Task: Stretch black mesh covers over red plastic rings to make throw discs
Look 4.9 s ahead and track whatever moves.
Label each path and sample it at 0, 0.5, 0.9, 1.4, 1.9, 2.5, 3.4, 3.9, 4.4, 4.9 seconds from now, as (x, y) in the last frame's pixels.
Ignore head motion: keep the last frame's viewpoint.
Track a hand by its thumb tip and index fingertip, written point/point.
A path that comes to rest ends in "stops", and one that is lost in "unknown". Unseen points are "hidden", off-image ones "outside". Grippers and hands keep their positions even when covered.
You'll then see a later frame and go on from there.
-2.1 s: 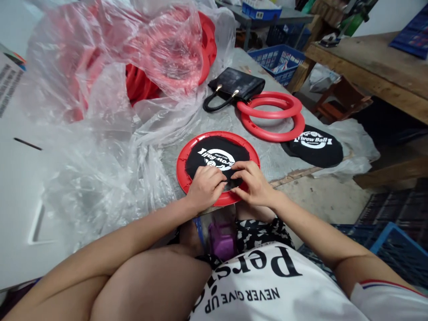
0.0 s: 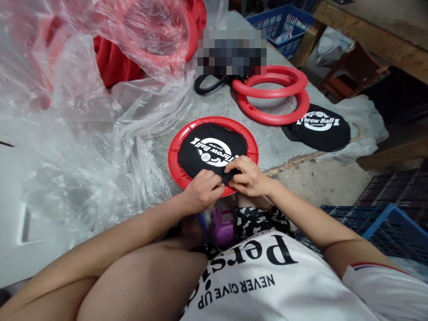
red plastic ring with black mesh cover: (213, 156) (213, 156) (213, 156) (215, 158) (219, 174) (219, 181) (221, 189) stops
left hand: (223, 188)/(220, 192) (222, 187)/(219, 190) (223, 188)/(220, 192) (197, 141)/(194, 128) (195, 146)/(187, 151) (213, 149)/(211, 148) (212, 155)/(212, 153) (214, 149)/(212, 149) (211, 145)/(210, 147) (210, 145)/(210, 147)
right hand: (230, 182)/(236, 186) (232, 180)/(237, 186) (232, 182)/(235, 186) (241, 162)/(241, 158) (244, 152)/(235, 142) (245, 153)/(231, 145) (223, 145)/(222, 149) stops

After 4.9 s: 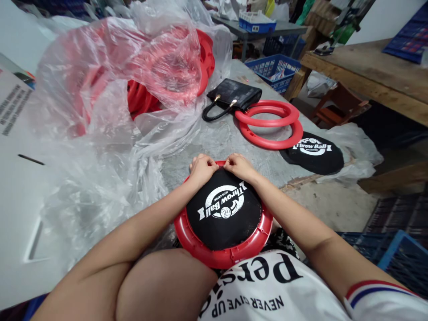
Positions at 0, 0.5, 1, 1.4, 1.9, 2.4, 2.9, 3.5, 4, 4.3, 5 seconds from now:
left hand: (215, 166)/(215, 168) (215, 165)/(215, 168) (217, 171)/(215, 172) (209, 170)/(210, 172) (209, 169)/(210, 172) (208, 168)/(210, 172) (208, 169)/(209, 172) (205, 168)/(208, 169) (202, 177)/(203, 179) (201, 176)/(201, 178) (198, 174)/(199, 177)
right hand: (226, 165)/(227, 169) (227, 164)/(226, 168) (224, 168)/(220, 165) (225, 170)/(219, 168) (215, 168)/(215, 171) (216, 166)/(217, 170) (218, 167)/(217, 170) (220, 164)/(216, 163) (207, 173)/(205, 172) stops

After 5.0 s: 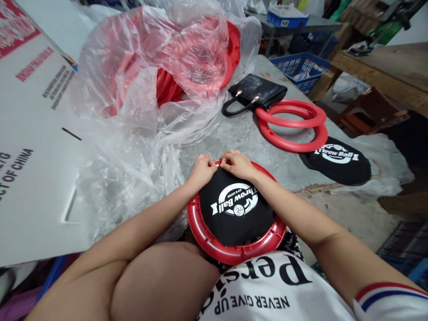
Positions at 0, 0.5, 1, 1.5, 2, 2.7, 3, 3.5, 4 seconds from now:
red plastic ring with black mesh cover: (237, 208) (240, 207) (232, 199) (231, 201) (232, 201) (231, 200) (232, 200) (237, 206) (237, 206)
left hand: (214, 167)/(214, 170) (210, 162)/(215, 161) (226, 160)/(230, 158) (229, 159)/(230, 161) (227, 157)/(229, 160) (227, 157)/(228, 160) (224, 155)/(229, 154) (229, 162)/(232, 163) (235, 161)/(237, 163)
right hand: (222, 164)/(223, 167) (229, 167)/(227, 162) (237, 157)/(234, 154) (235, 159)/(235, 160) (235, 158)/(235, 159) (237, 156)/(236, 160) (235, 160)/(234, 157) (250, 167)/(247, 162) (244, 163)/(242, 163)

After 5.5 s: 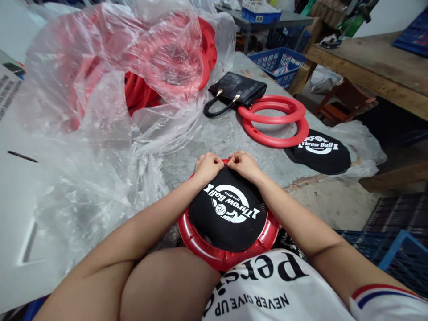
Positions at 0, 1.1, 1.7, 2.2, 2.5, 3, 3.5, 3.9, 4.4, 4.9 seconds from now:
left hand: (220, 164)/(221, 167) (225, 169)/(228, 169) (230, 166)/(231, 169) (230, 165)/(230, 168) (233, 170)/(229, 173) (225, 172)/(222, 176) (223, 173)/(221, 174) (221, 169)/(220, 173) (220, 168)/(219, 172) (218, 168)/(218, 172)
right hand: (230, 164)/(230, 167) (241, 167)/(239, 166) (238, 168)/(238, 170) (239, 166)/(239, 169) (239, 165)/(239, 168) (238, 167)/(234, 167) (238, 166)/(232, 163) (229, 167)/(230, 169) stops

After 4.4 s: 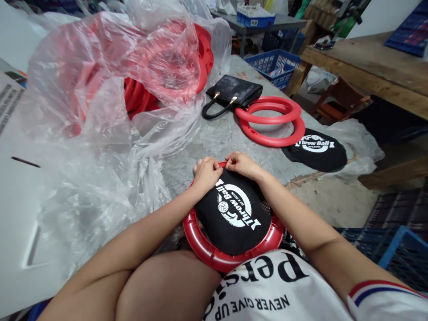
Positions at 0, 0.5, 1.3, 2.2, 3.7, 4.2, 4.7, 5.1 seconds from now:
right hand: (228, 167)/(229, 170) (227, 167)/(229, 169) (225, 162)/(221, 162) (220, 168)/(220, 171) (229, 166)/(229, 169) stops

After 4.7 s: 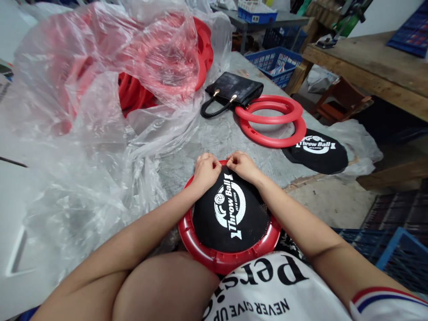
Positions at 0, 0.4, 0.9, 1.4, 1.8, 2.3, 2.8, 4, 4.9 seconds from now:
left hand: (217, 165)/(219, 168) (216, 164)/(218, 168) (216, 164)/(218, 167) (216, 164)/(218, 168) (215, 165)/(217, 169) (215, 163)/(217, 165) (210, 170)/(213, 172) (212, 168)/(213, 170) (202, 164)/(207, 164)
right hand: (230, 164)/(229, 167) (229, 163)/(229, 166) (229, 162)/(229, 165) (229, 163)/(230, 167) (229, 164)/(230, 168) (231, 163)/(227, 161) (222, 168)/(220, 169) (221, 165)/(223, 168) (223, 162)/(221, 164)

